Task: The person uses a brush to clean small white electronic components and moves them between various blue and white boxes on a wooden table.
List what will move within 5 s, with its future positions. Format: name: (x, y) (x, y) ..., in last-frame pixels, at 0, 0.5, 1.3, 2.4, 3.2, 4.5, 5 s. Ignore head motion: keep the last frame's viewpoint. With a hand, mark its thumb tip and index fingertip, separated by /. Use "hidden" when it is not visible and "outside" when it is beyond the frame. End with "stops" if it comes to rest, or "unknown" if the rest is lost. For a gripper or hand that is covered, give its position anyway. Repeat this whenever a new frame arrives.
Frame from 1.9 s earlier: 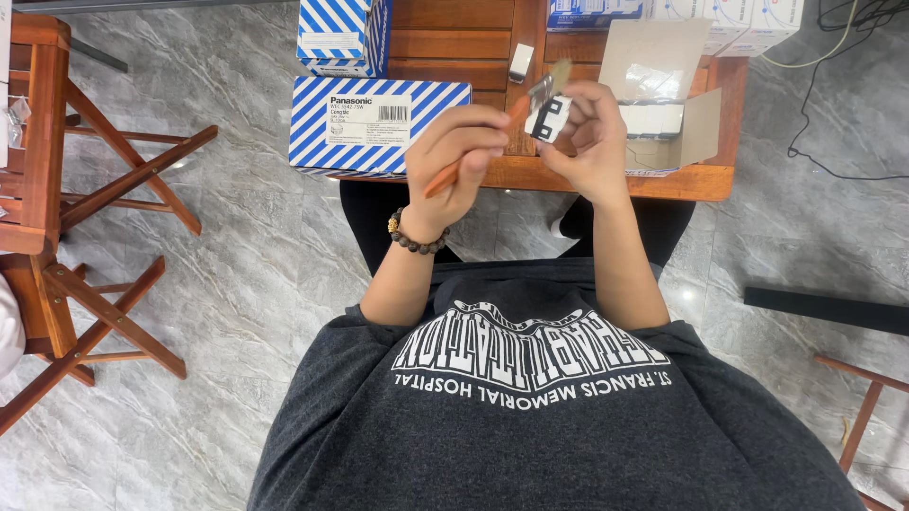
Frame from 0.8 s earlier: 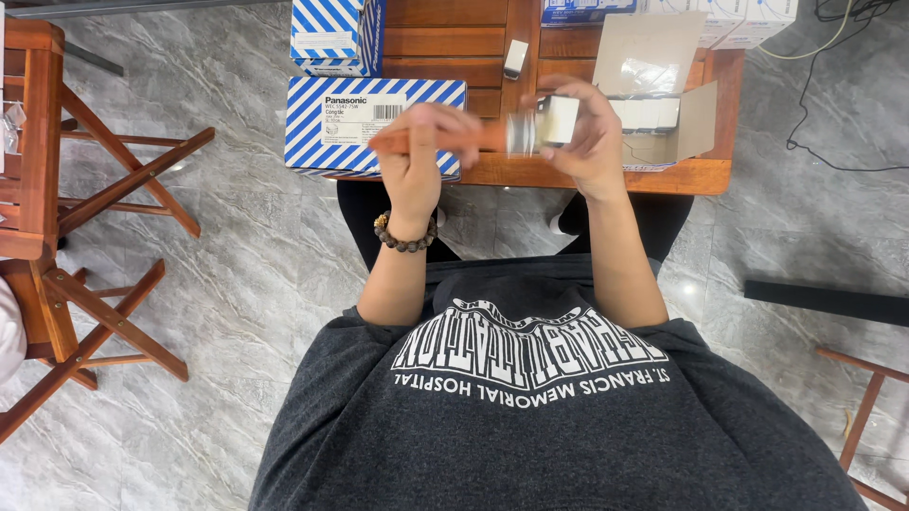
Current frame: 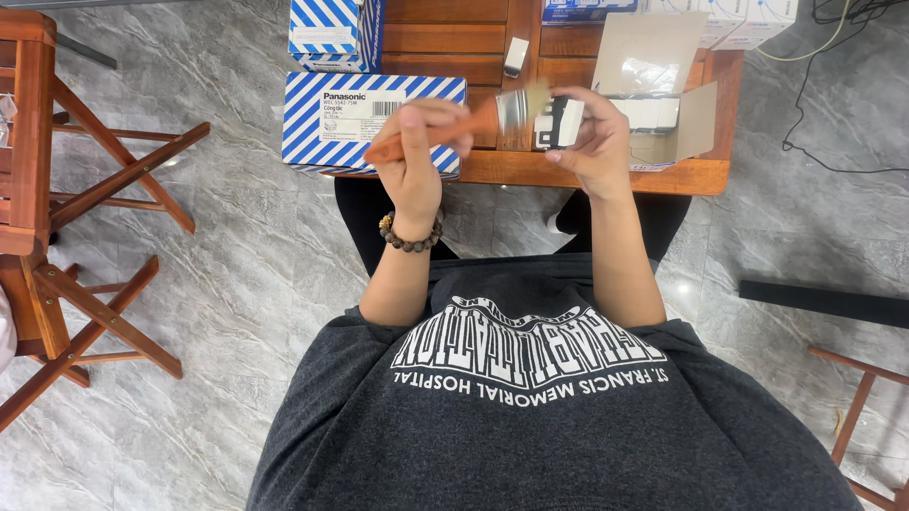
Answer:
orange-handled paintbrush: (460, 125) (464, 117) (487, 173) (497, 182) (487, 178) (526, 189) (528, 191)
white and black switch module: (560, 122) (579, 112) (587, 116) (586, 113) (585, 115) (550, 132) (545, 128)
left hand: (408, 119)/(452, 121) (405, 104)/(454, 102) (448, 137)/(486, 162) (476, 186)/(506, 190) (460, 160)/(494, 179) (530, 121)/(580, 140) (524, 111)/(563, 134)
right hand: (543, 152)/(555, 94) (569, 143)/(574, 85) (580, 147)/(578, 94) (584, 137)/(600, 110) (627, 112)/(552, 110) (529, 156)/(553, 101) (559, 133)/(558, 71)

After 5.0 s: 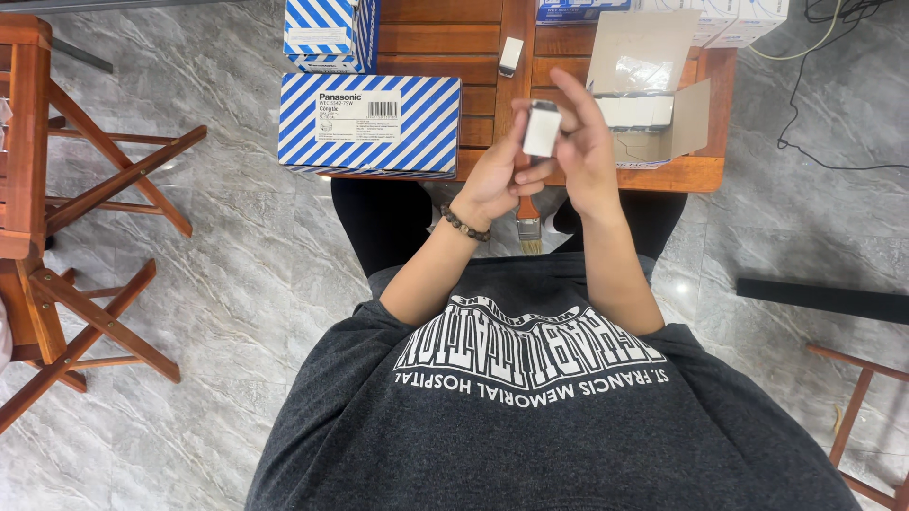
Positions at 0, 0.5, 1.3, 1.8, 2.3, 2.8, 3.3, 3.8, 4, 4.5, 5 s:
orange-handled paintbrush: (525, 193) (527, 197) (528, 198) (525, 202) (525, 200) (527, 203) (515, 188) (490, 137) (490, 188) (515, 127) (515, 127)
white and black switch module: (541, 131) (543, 135) (549, 141) (539, 143) (537, 138) (538, 137) (565, 108) (577, 120) (582, 120) (586, 160) (630, 137)
left hand: (521, 114)/(560, 136) (527, 115)/(556, 137) (535, 120)/(554, 145) (529, 117)/(555, 145) (524, 115)/(558, 141) (529, 116)/(559, 136) (521, 127)/(553, 146) (436, 117)/(483, 132) (484, 119)/(500, 173) (583, 185)/(598, 139) (627, 154)/(630, 120)
right hand: (555, 136)/(554, 74) (555, 136)/(564, 65) (563, 114)/(562, 65) (522, 162)/(572, 62) (515, 173)/(543, 75) (518, 186)/(545, 82) (582, 104)/(570, 79) (593, 113)/(587, 83) (601, 110)/(590, 84) (604, 155)/(595, 136) (647, 176)/(641, 166)

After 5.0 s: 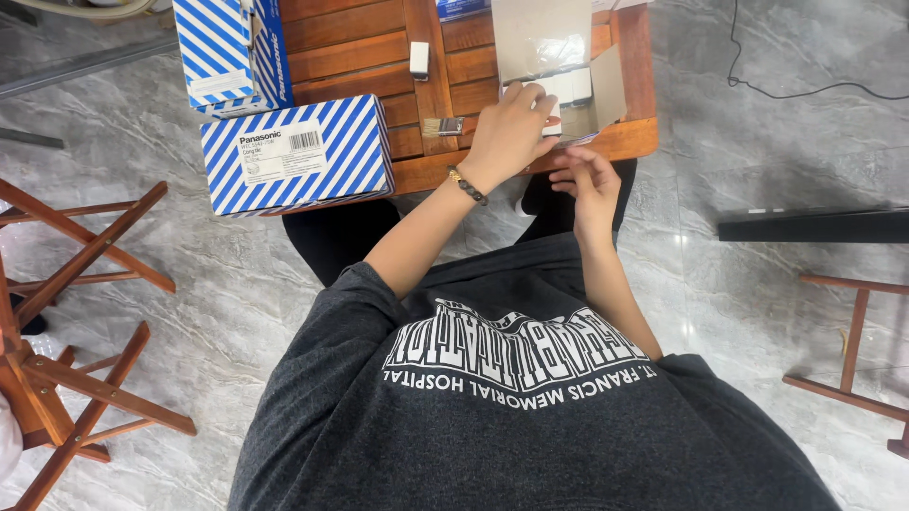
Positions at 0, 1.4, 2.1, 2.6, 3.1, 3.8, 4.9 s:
orange-handled paintbrush: (466, 126) (466, 126) (466, 126) (466, 126) (407, 187) (426, 169) (406, 168)
white and black switch module: (551, 122) (551, 126) (540, 139) stops
white and black switch module: (419, 60) (419, 60) (433, 61) (432, 113) (464, 104) (470, 115) (468, 125)
left hand: (553, 139)/(547, 105) (508, 139)/(504, 135) (447, 71)/(436, 75) (442, 120)/(419, 119) (354, 152)/(401, 159) (398, 194)/(410, 197) (330, 189)/(370, 189)
right hand: (574, 158)/(567, 150) (558, 124)/(564, 121) (559, 119)/(548, 111) (462, 108)/(441, 102) (487, 94)/(474, 99) (469, 112)/(482, 112) (482, 110)/(462, 89)

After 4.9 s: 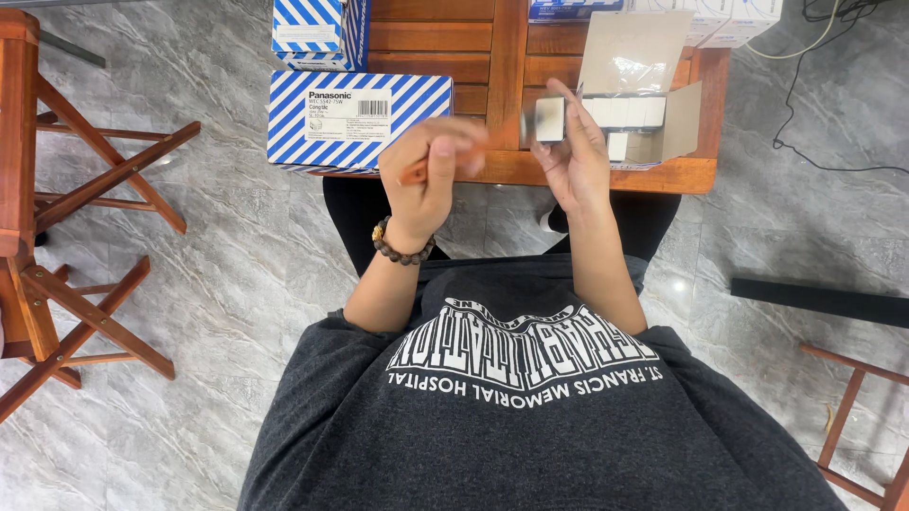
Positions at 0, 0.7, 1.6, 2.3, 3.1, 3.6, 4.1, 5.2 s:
orange-handled paintbrush: (480, 148) (476, 130) (482, 162) (487, 169) (494, 189) (506, 195) (499, 182) (483, 180)
white and black switch module: (550, 119) (548, 124) (555, 123) (560, 135) (564, 128) (551, 122) (558, 124) (556, 138)
left hand: (441, 141)/(468, 152) (430, 142)/(456, 134) (444, 128)/(478, 154) (461, 146)/(483, 158) (461, 174)/(484, 186) (525, 220)/(498, 214) (500, 197)/(500, 202) (441, 160)/(476, 186)
right hand: (569, 107)/(551, 84) (556, 113)/(531, 106) (567, 113)/(535, 89) (574, 110)/(539, 99) (583, 106)/(527, 102) (572, 102)/(530, 110) (580, 103)/(536, 119) (569, 111)/(541, 110)

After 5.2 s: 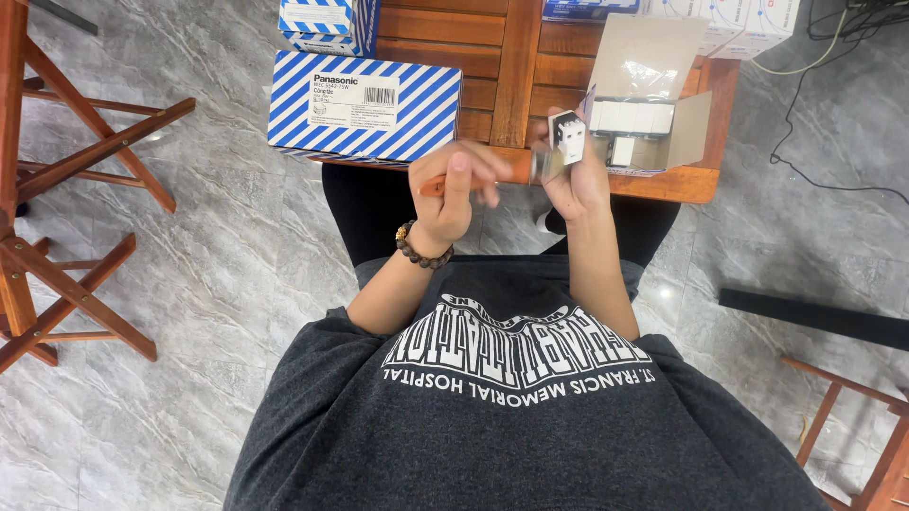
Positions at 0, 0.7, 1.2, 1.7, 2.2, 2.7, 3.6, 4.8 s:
orange-handled paintbrush: (496, 176) (503, 172) (527, 146) (511, 145) (512, 136) (508, 151) (496, 141) (532, 177)
white and black switch module: (567, 138) (562, 164) (562, 145) (561, 143) (554, 140) (567, 132) (576, 133) (558, 133)
left hand: (455, 153)/(488, 182) (485, 184)/(505, 191) (519, 128)/(525, 159) (549, 143)/(548, 126) (524, 118)/(539, 119) (490, 168)/(506, 157) (460, 149)/(479, 164) (520, 195)/(517, 203)
right hand: (581, 112)/(553, 108) (565, 136)/(556, 144) (577, 117)/(567, 125) (585, 124)/(570, 113) (577, 130)/(549, 121) (592, 122)/(565, 124) (596, 129)/(572, 111) (577, 134)/(575, 106)

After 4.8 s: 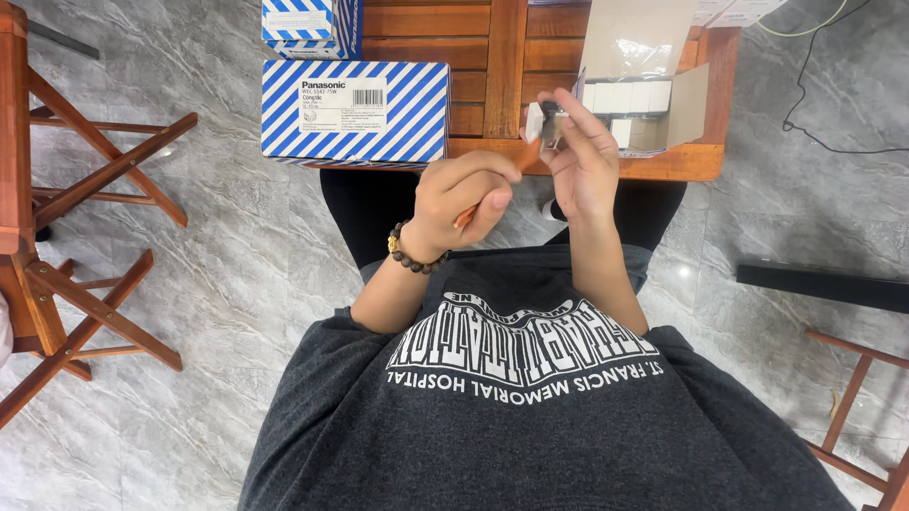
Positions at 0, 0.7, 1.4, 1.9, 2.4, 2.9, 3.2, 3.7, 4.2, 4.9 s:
orange-handled paintbrush: (511, 172) (502, 148) (457, 124) (465, 150) (442, 193) (496, 131) stops
left hand: (498, 192)/(500, 199) (489, 179)/(491, 180) (442, 100)/(438, 130) (439, 124)/(448, 160) (390, 132)/(427, 187) (550, 169)/(537, 97) (545, 154)/(535, 103) (542, 146)/(537, 96) (540, 149)/(536, 99) (539, 155)/(536, 106)
right hand: (563, 121)/(558, 93) (572, 115)/(556, 88) (540, 140)/(567, 82) (540, 139)/(571, 81) (558, 133)/(576, 79) (564, 122)/(555, 75) (560, 117)/(544, 81) (533, 142)/(540, 86) (527, 145)/(537, 93) (549, 151)/(537, 104)

